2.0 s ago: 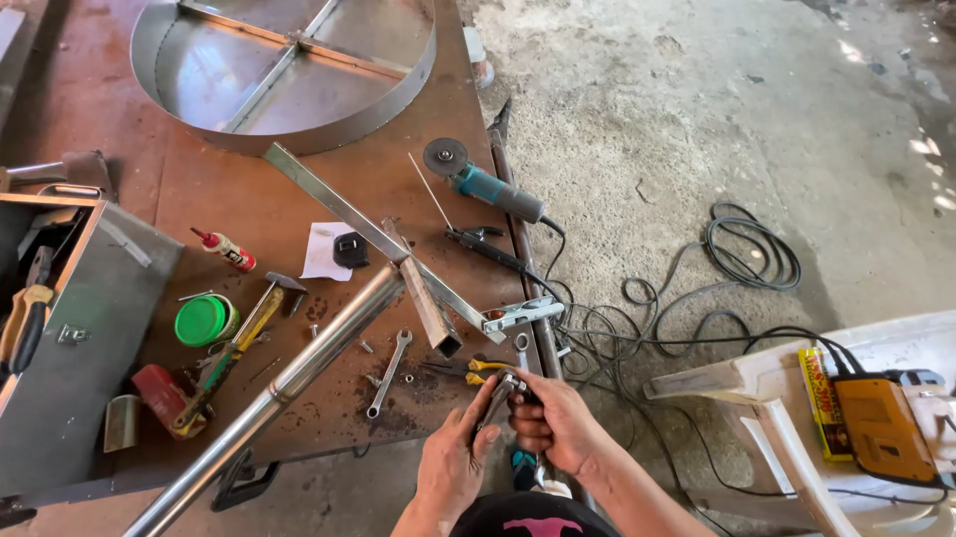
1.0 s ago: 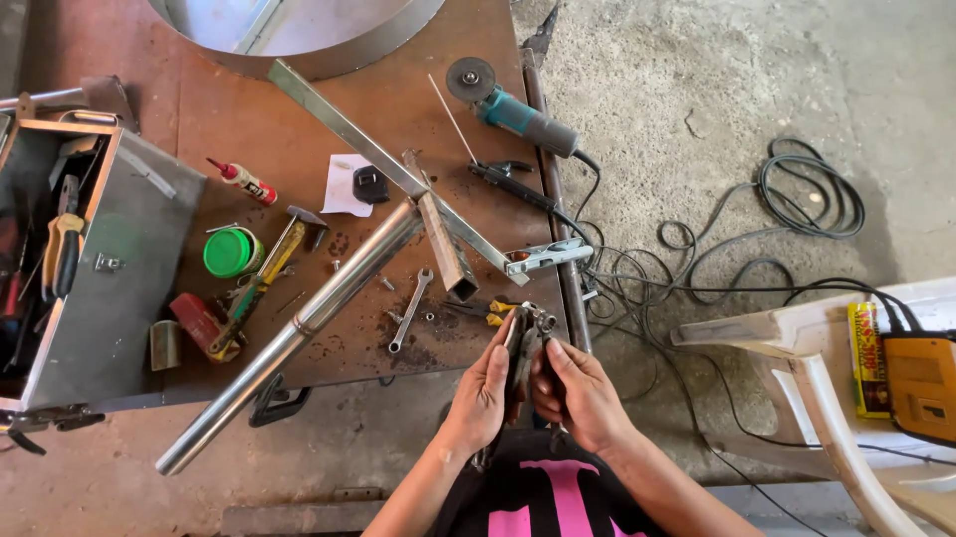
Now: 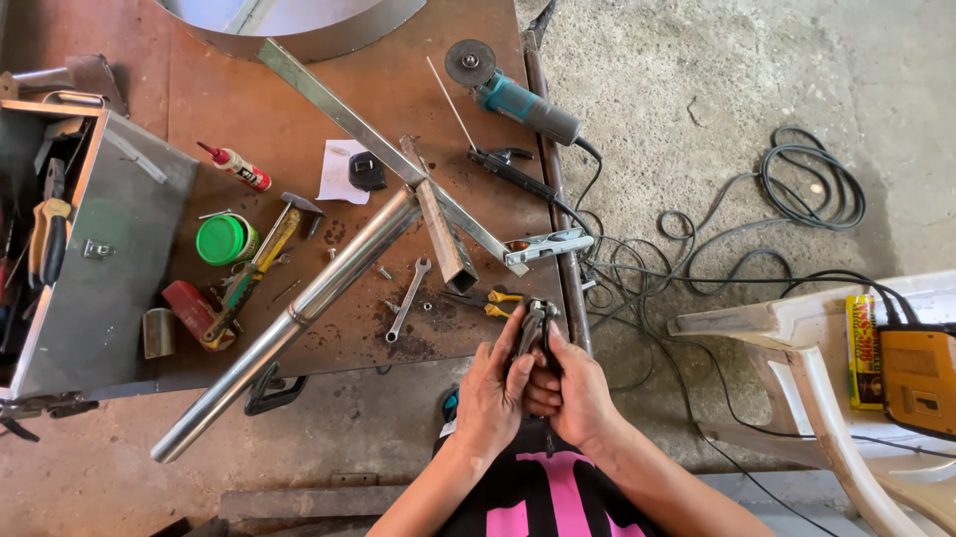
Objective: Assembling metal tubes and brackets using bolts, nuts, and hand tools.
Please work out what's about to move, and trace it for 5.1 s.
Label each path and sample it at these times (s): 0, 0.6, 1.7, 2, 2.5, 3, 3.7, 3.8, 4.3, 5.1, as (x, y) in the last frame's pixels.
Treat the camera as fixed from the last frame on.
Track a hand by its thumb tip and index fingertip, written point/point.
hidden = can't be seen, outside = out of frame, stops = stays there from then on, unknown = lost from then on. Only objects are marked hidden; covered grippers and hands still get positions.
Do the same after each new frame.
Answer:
locking pliers: (526, 340) (527, 342) (504, 375) (501, 369) (490, 382) (502, 381) (434, 359) (444, 355) (454, 351) (477, 398)
dark combination wrench: (550, 373) (539, 380) (575, 354) (535, 399) (563, 350) (569, 366) (490, 306) (488, 318) stops
short steel bolt: (542, 309) (546, 316) (542, 331) (532, 319) (531, 334) (536, 363) (438, 309) (442, 308) (470, 307) (475, 322)
left hand: (530, 358)/(516, 312) (514, 356)/(527, 321) (487, 353)/(514, 331) (482, 348)/(526, 342) (477, 353)/(519, 355) (506, 375)/(515, 362) (450, 345)/(471, 345) (455, 341)/(476, 345) (491, 360)/(512, 363) (507, 392)/(522, 419)
right hand: (557, 328)/(546, 363) (536, 353)/(529, 362) (562, 354)/(558, 371) (541, 347)/(527, 369) (548, 358)/(540, 357) (572, 372)/(586, 364) (502, 320)/(503, 292) (502, 330)/(510, 322) (506, 387)/(514, 387) (529, 402)/(543, 415)

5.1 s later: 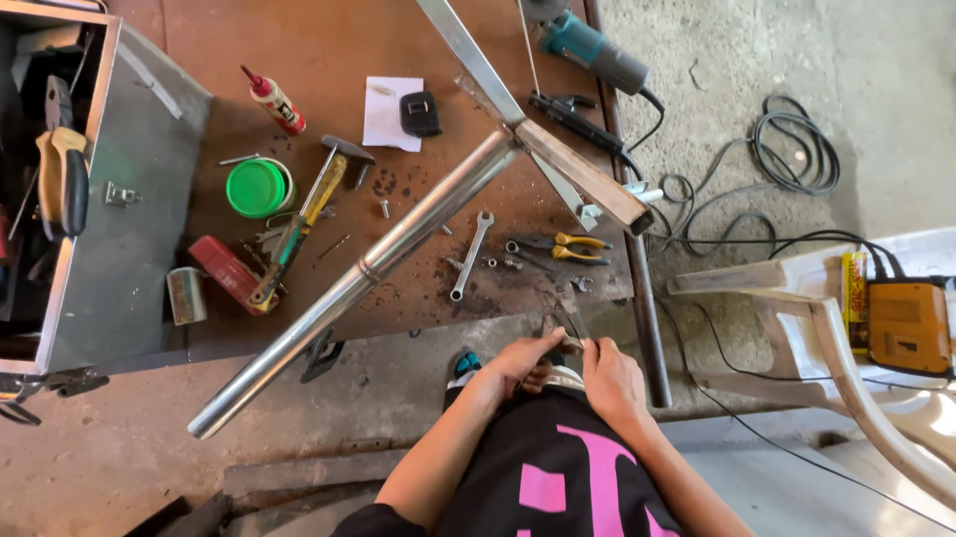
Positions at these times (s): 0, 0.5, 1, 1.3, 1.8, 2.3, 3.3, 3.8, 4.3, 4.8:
locking pliers: (560, 334) (456, 300) (390, 282) stops
short steel bolt: (512, 264) (512, 264) (512, 264) (511, 258) (556, 275) (587, 267) hidden hidden hidden hidden
left hand: (559, 331)/(575, 355) (479, 316)/(474, 325) (403, 294)/(369, 296) (412, 296)/(376, 291) (543, 270)/(543, 279) (571, 269)/(568, 284) (605, 281)/(588, 296) (568, 271)/(582, 308) (570, 262)/(581, 304) (606, 268)/(594, 290)
right hand: (587, 338)/(596, 350) (485, 353)/(492, 354) (525, 276)/(530, 259) (512, 268)/(517, 256) (565, 282)/(567, 267) (587, 281)/(588, 272) (580, 280)/(576, 313) (597, 293)/(606, 301) (611, 277)/(602, 284) (600, 272)/(591, 298)

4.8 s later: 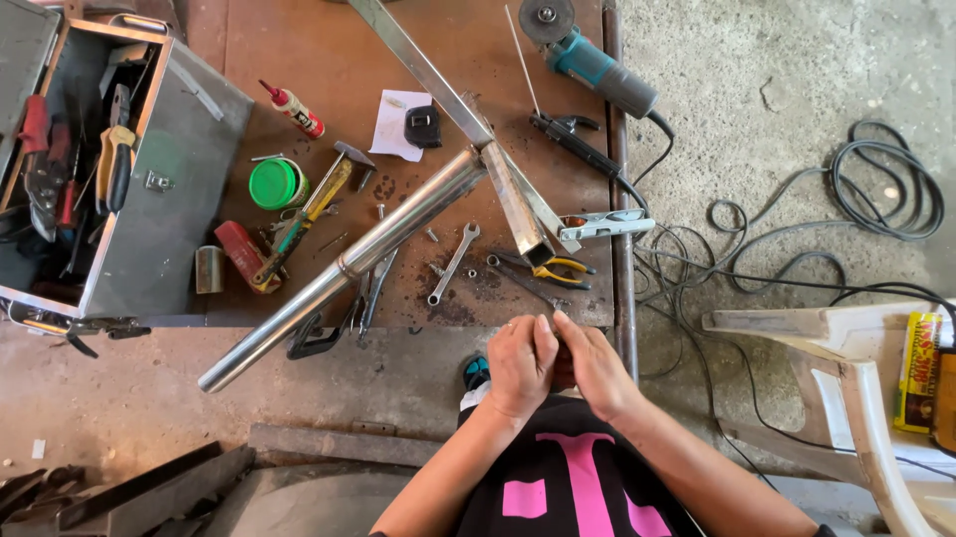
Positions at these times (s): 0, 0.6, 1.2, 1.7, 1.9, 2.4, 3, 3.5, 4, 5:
short steel bolt: hidden (587, 324) (590, 309) (583, 299) (575, 300) (588, 268) (596, 265) (583, 266) (565, 259) (544, 272)
small steel nut: (472, 273) (472, 273) (456, 283) (507, 294) (509, 299) (529, 281) (564, 272) hidden hidden hidden
left hand: (545, 319)/(539, 338) (486, 287)/(478, 285) (458, 290)/(458, 284) (500, 303)/(509, 279) (503, 309)/(511, 286) (524, 287)/(517, 276) (552, 279)/(544, 272) (567, 291)/(565, 272) (570, 299)/(559, 273) (557, 314)/(544, 278)
right hand: (564, 321)/(548, 345) (597, 323)/(591, 322) (608, 310)/(601, 303) (602, 306)/(592, 293) (600, 304)/(589, 287) (609, 274)/(596, 259) (619, 265)/(602, 253) (604, 269)/(588, 256) (578, 265)/(564, 250) (558, 269)/(557, 263)

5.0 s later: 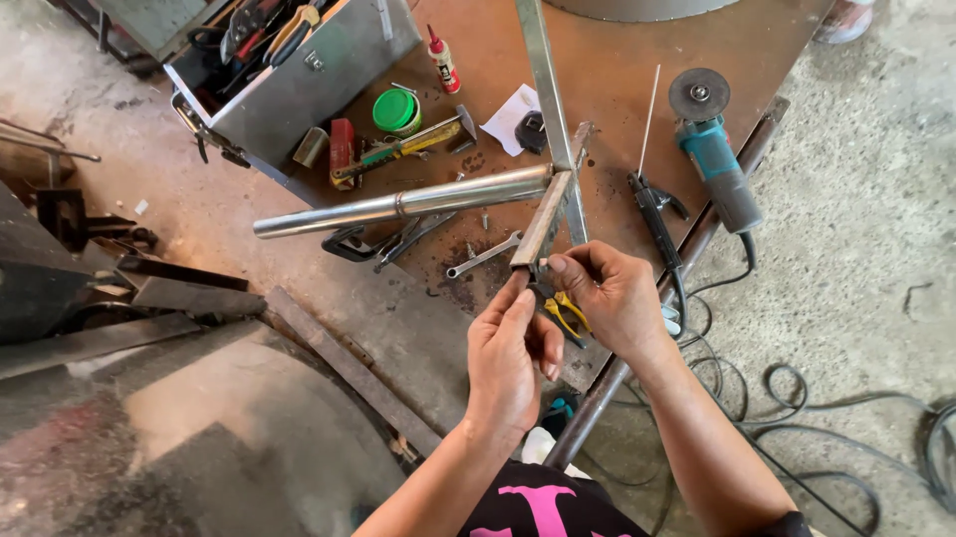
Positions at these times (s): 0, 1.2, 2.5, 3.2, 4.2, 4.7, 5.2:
short steel bolt: (544, 264) (569, 253) (558, 253) (562, 257) (587, 250) (555, 260) (549, 266)
left hand: (524, 295)/(536, 265) (530, 291)/(541, 253) (528, 291)/(540, 254) (521, 286)/(537, 253) (550, 286)/(557, 257) (526, 298)/(531, 264) (527, 297)/(548, 277)
right hand: (554, 267)/(561, 265) (577, 259)/(580, 246) (573, 244)/(584, 283) (573, 264)/(568, 250) (593, 264)/(592, 247) (559, 272)/(563, 253) (561, 268)/(556, 262)

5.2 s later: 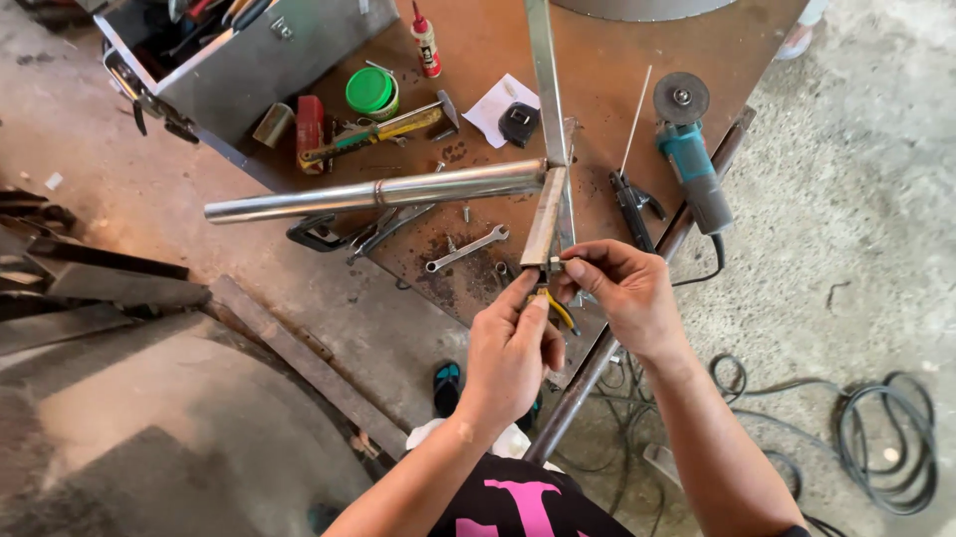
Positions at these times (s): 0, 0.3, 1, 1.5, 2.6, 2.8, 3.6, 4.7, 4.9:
short steel bolt: (557, 264) (560, 264) (576, 259) (573, 257) (571, 261) (565, 261) (568, 260) (546, 269) (547, 271)
left hand: (540, 299)/(559, 277) (539, 297)/(560, 282) (542, 294)/(566, 269) (543, 295)/(558, 258) (542, 295)/(558, 262) (543, 294)/(561, 265) (542, 296)/(551, 257) (527, 286)/(525, 282) (526, 287)/(526, 283)
right hand: (571, 268)/(563, 260) (570, 259)/(568, 263) (595, 233)/(608, 287) (595, 235)/(606, 283) (589, 239)/(593, 288) (581, 247)/(586, 285) (592, 241)/(598, 302) (559, 268)/(554, 299) (561, 270)/(551, 298)

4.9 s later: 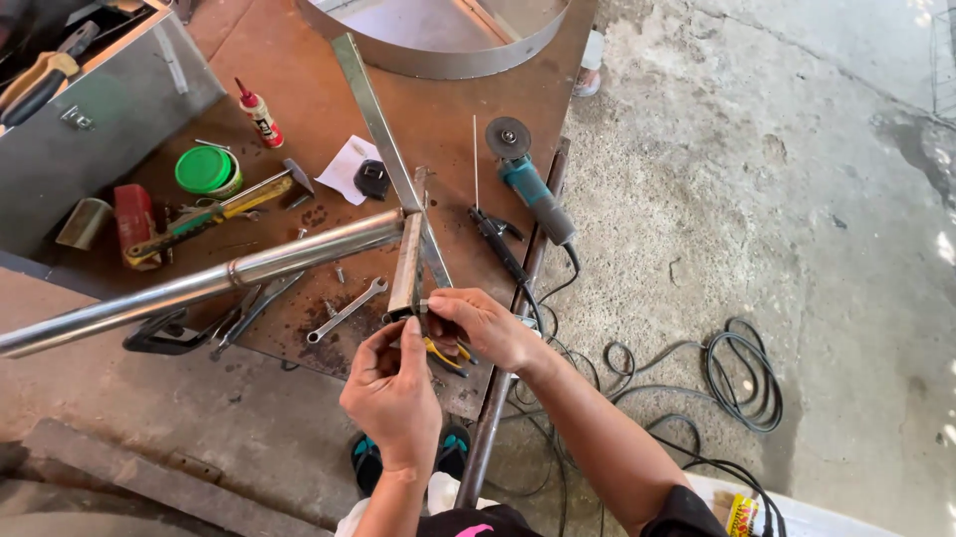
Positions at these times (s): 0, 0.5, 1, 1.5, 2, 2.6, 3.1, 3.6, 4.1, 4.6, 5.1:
silver combination wrench: (347, 310) (347, 310) (347, 310) (347, 310) (347, 310) (368, 289) (364, 295) (359, 337) (354, 341) stops
short steel bolt: (424, 306) (448, 371) (481, 417) (470, 386) (450, 352) (452, 338) (440, 348) (425, 350) (417, 355) stops
left hand: (409, 325)/(409, 322) (406, 398)/(411, 384) (474, 403)/(476, 439) (437, 387)/(435, 399) (405, 313)/(395, 307) (396, 298)/(394, 297) (410, 338)/(418, 317) (415, 366)/(423, 350) (412, 368)/(422, 356) stops
right hand: (436, 301)/(435, 329) (454, 381)/(458, 379) (481, 431)/(491, 419) (481, 382)/(477, 404) (452, 358)/(456, 353) (456, 346)/(457, 333) (447, 343)/(432, 334) (421, 358)/(429, 340) (418, 359)/(418, 341) (416, 359)/(418, 339) (416, 366)/(412, 347)

